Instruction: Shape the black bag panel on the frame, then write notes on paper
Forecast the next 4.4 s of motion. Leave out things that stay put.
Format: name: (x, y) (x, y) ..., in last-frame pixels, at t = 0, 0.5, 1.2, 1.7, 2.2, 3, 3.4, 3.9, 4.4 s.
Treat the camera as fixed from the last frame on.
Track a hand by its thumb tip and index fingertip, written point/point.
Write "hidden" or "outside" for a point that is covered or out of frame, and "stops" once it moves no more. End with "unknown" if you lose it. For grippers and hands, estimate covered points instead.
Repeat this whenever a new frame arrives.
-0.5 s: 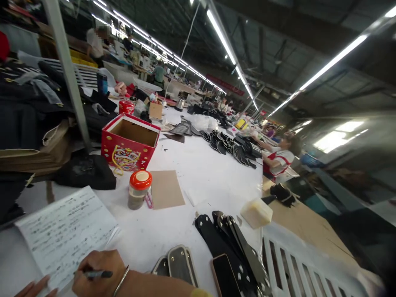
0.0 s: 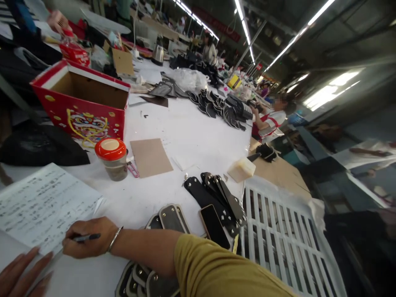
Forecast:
right hand: (63, 250)/(68, 244) (59, 247)/(65, 242) (60, 239)/(62, 242) (60, 240)/(60, 242) (61, 240)/(60, 243) (62, 239)/(61, 245) (63, 237)/(61, 241) stops

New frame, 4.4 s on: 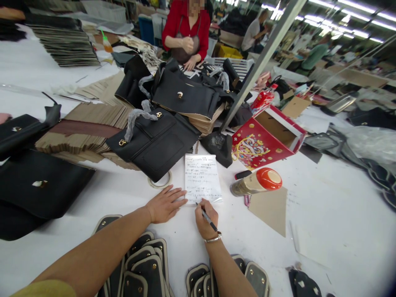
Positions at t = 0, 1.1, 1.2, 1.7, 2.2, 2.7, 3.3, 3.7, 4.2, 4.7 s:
black and clear pen: (209, 219) (210, 218) (211, 217) (210, 217) (211, 217) (211, 216) (212, 216) (220, 213) (212, 215) (211, 219)
right hand: (201, 206)/(198, 207) (204, 206)/(201, 207) (204, 205)/(201, 207) (204, 205)/(200, 208) (205, 205)/(202, 206) (204, 205)/(202, 207) (205, 204)/(203, 207) (211, 200)/(209, 202) (204, 204)/(202, 207) (204, 206)/(201, 207)

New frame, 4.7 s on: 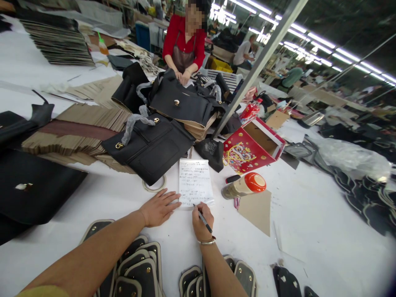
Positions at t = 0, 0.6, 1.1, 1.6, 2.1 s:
black and clear pen: (204, 221) (204, 221) (206, 220) (211, 218) (229, 219)
right hand: (198, 208)/(195, 210) (198, 208)/(196, 210) (199, 208)/(197, 210) (202, 208)/(200, 211) (240, 217)/(239, 202)

